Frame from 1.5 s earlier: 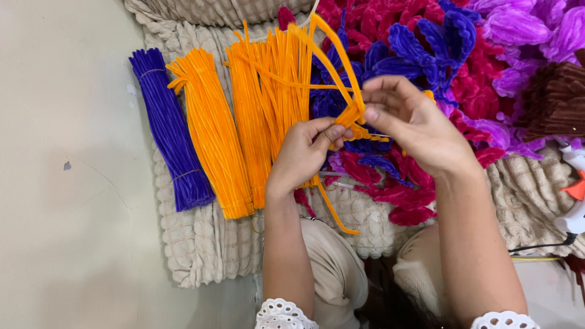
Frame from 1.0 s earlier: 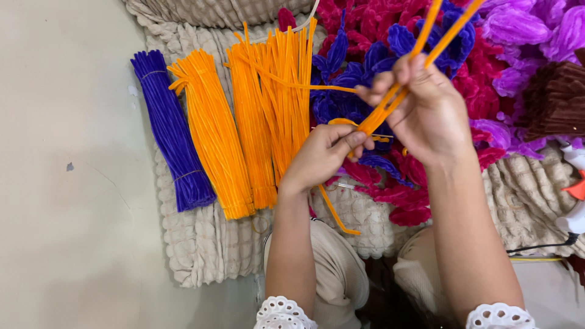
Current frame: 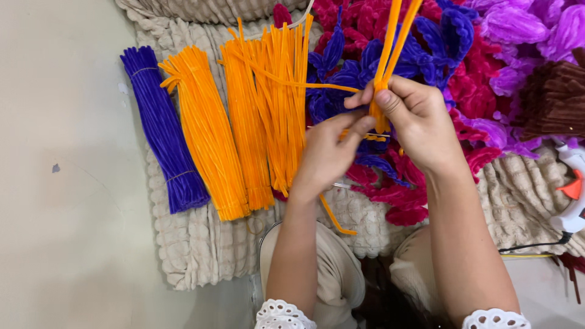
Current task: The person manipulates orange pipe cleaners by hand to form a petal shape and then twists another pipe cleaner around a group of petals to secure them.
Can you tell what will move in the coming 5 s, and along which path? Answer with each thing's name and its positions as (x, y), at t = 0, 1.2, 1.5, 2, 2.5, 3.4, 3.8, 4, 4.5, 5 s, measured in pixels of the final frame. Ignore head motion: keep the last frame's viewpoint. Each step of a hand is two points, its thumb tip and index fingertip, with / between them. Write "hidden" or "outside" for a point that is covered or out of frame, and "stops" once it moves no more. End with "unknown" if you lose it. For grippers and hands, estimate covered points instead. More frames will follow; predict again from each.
orange pipe cleaner bunch shaped into a petal: (379, 105) (340, 125) (343, 134) (349, 116) (352, 113) (349, 122) (343, 122) (344, 115) (315, 127) (319, 128)
thin wooden stick: (375, 134) (375, 134) (375, 134) (375, 134) (375, 134) (375, 134) (375, 134) (375, 134) (375, 134) (360, 113)
left hand: (370, 120)/(374, 119) (338, 130)/(344, 113) (350, 135)/(349, 125) (351, 107)/(346, 106) (356, 110)/(349, 106) (350, 117)/(349, 115) (342, 104)/(344, 104) (345, 107)/(340, 102) (291, 111)/(295, 104) (305, 109)/(311, 104)
right hand: (375, 91)/(362, 100) (356, 123)/(354, 146) (355, 134)/(356, 158) (354, 111)/(347, 117) (362, 107)/(346, 120) (354, 121)/(351, 139) (347, 112)/(348, 119) (348, 111)/(336, 104) (369, 122)/(358, 118) (350, 144)/(348, 139)

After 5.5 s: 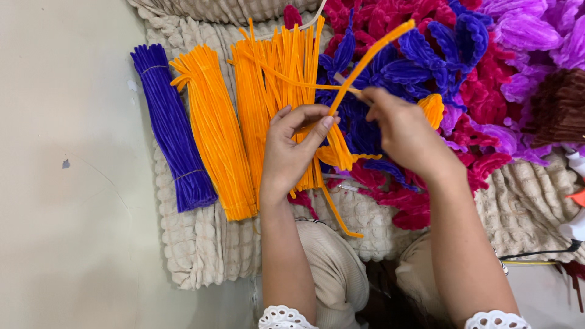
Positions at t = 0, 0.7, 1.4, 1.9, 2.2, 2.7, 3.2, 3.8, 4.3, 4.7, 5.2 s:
orange pipe cleaner bunch shaped into a petal: (335, 140) (325, 141) (334, 168) (344, 177) (341, 158) (346, 153) (352, 153) (352, 150) (360, 154) (358, 144) (353, 141)
thin wooden stick: (356, 93) (401, 78) (389, 94) (382, 94) (374, 163) (365, 176) (374, 160) (382, 138) (387, 156) (383, 116) (378, 117)
left hand: (331, 117)/(336, 113) (329, 128)/(331, 128) (341, 152)/(346, 148) (356, 160)/(354, 159) (347, 141)/(341, 148) (346, 139)/(342, 148) (356, 131)/(353, 137) (367, 146)/(363, 148) (374, 148)/(367, 152) (367, 122)/(362, 129) (358, 119)/(361, 108)
right hand: (378, 116)/(359, 94) (412, 83)/(406, 88) (405, 100)/(388, 113) (396, 100)/(378, 101) (385, 161)/(374, 172) (383, 170)/(375, 177) (387, 163)/(384, 171) (403, 136)/(395, 147) (402, 155)/(396, 162) (395, 115)/(396, 129) (381, 128)/(395, 130)

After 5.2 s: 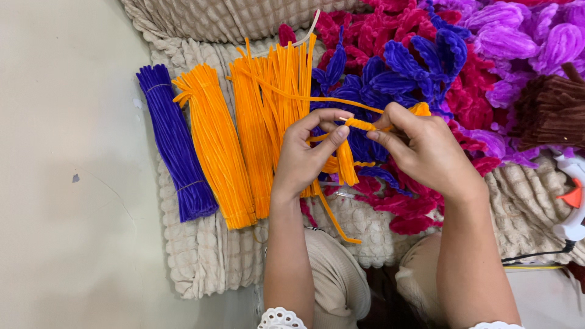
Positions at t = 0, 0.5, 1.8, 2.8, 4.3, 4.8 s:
orange pipe cleaner bunch shaped into a petal: (345, 150) (341, 149) (320, 128) (376, 115) (343, 170) (346, 166)
thin wooden stick: (367, 126) (360, 129) (378, 125) (414, 99) (384, 85) (376, 109)
left hand: (348, 129)/(351, 118) (342, 129)/(343, 121) (311, 108)/(289, 100) (358, 129)/(369, 120) (355, 157)/(353, 158) (362, 164)/(357, 169)
right hand: (371, 136)/(384, 138) (377, 134)/(368, 135) (396, 135)/(405, 132) (392, 102)/(382, 115) (398, 95)/(379, 103) (389, 116)/(374, 114)

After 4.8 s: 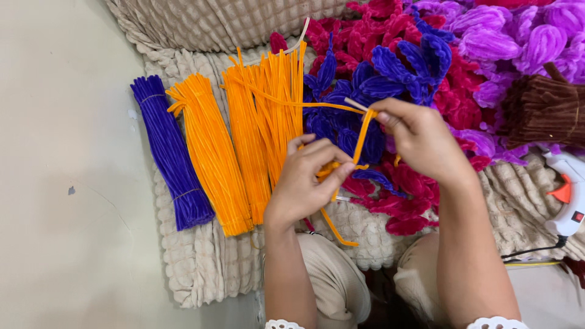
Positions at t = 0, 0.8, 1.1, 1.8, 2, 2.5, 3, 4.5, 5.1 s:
orange pipe cleaner bunch shaped into a petal: (340, 168) (336, 168) (341, 158) (347, 145) (342, 135) (329, 151) (328, 156) (325, 154) (315, 147)
thin wooden stick: (367, 111) (362, 175) (380, 143) (366, 140) (369, 124) (358, 132) (348, 157) (340, 149) (339, 155)
left hand: (355, 166)/(350, 170) (344, 153)/(341, 159) (349, 139)/(349, 142) (345, 146)/(344, 147) (351, 133)/(351, 133) (339, 133)/(341, 135) (333, 142)/(336, 131) (329, 145)/(325, 131) (310, 122)/(310, 118)
right hand: (380, 117)/(365, 116) (380, 171)/(366, 179) (395, 145)/(377, 146) (387, 141)/(372, 142) (384, 123)/(368, 131) (368, 141)/(363, 136) (359, 155)/(352, 172) (348, 147)/(339, 155) (348, 151)/(329, 163)

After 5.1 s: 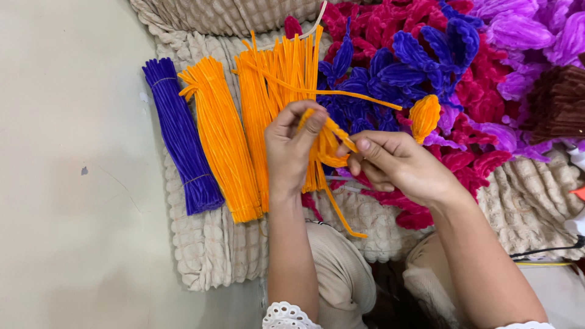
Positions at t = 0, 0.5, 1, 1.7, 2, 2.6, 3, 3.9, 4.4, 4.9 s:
orange pipe cleaner bunch shaped into a petal: (329, 137) (313, 120) (355, 133) (361, 122) (359, 122) (354, 126) (356, 124) (355, 122) (352, 118) (349, 119)
thin wooden stick: (353, 147) (359, 125) hidden hidden hidden hidden hidden hidden hidden hidden
left hand: (326, 111)/(325, 107) (308, 99)/(308, 95) (343, 107)/(343, 100) (357, 118)/(355, 100) (360, 124)/(355, 102) (355, 128)/(353, 104) (359, 127)/(353, 107) (360, 122)/(360, 110) (350, 116)/(351, 102) (345, 106)/(351, 103)
right hand: (363, 143)/(342, 155) (374, 140)/(379, 136) (371, 122)/(352, 116) (365, 118)/(366, 110) (365, 122)/(369, 112) (358, 137)/(356, 137) (354, 146)/(357, 135) (365, 140)/(359, 134) (363, 135)/(355, 127) (358, 128)/(351, 129)

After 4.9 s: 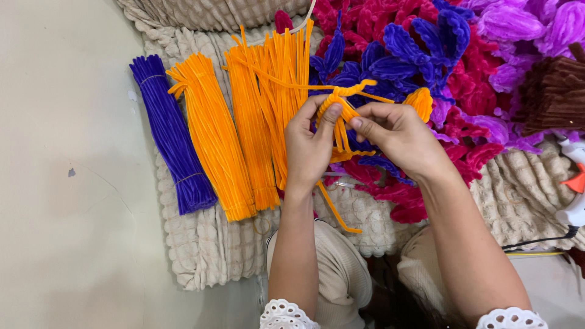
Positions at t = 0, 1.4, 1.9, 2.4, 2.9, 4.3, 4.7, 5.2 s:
orange pipe cleaner bunch shaped into a petal: (342, 113) (355, 128) (359, 123) (366, 124) (366, 125) (372, 139) (368, 132) (371, 121)
thin wooden stick: hidden (350, 104) (383, 134) (388, 141) (386, 138) (380, 131) (376, 127) (395, 147)
left hand: (338, 100)/(344, 97) (349, 111)/(358, 110) (350, 116)/(353, 113) (348, 116)/(347, 113) (356, 136)/(348, 117) (370, 148)/(362, 123) (363, 132)/(356, 133) (350, 114)/(324, 108)
right hand: (352, 121)/(345, 124) (358, 113)/(359, 105) (363, 102)/(360, 101) (374, 99)/(373, 111) (374, 103)/(373, 111) (371, 117)/(376, 131) (365, 114)/(371, 124) (376, 101)/(380, 114)

